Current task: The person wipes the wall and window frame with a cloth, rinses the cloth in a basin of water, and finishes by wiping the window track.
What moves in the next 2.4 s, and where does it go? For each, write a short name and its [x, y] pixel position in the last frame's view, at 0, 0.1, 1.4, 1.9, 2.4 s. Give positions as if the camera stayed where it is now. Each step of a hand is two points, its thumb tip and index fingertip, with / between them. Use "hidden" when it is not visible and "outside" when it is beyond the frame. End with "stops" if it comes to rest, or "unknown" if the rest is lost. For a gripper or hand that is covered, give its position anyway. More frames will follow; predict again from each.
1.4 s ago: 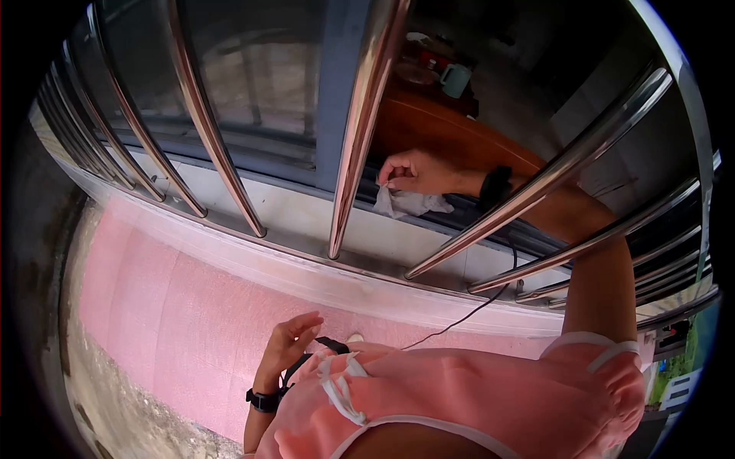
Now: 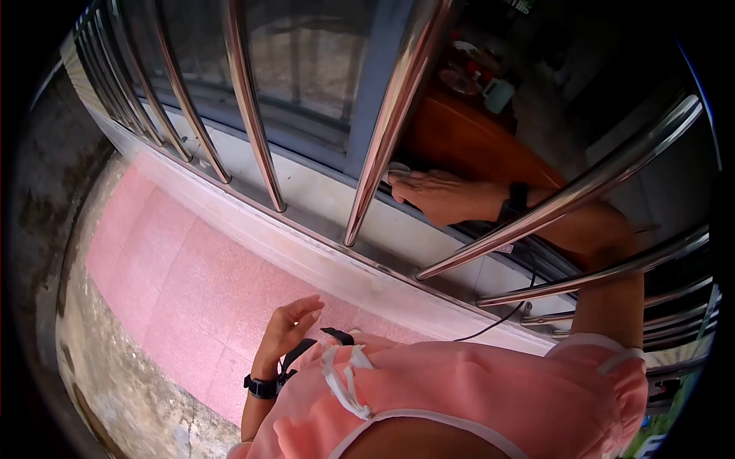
white cloth: [397, 170] [394, 170] [427, 202] [391, 203] [454, 230]
left hand: [317, 314]/[318, 301] [318, 314]/[320, 301] [320, 324]/[320, 310] [331, 324]/[332, 310] [313, 324]/[313, 309]
right hand: [424, 201]/[405, 196] [417, 197]/[399, 192] [424, 190]/[421, 186] [398, 201]/[391, 187] [458, 227]/[449, 223]

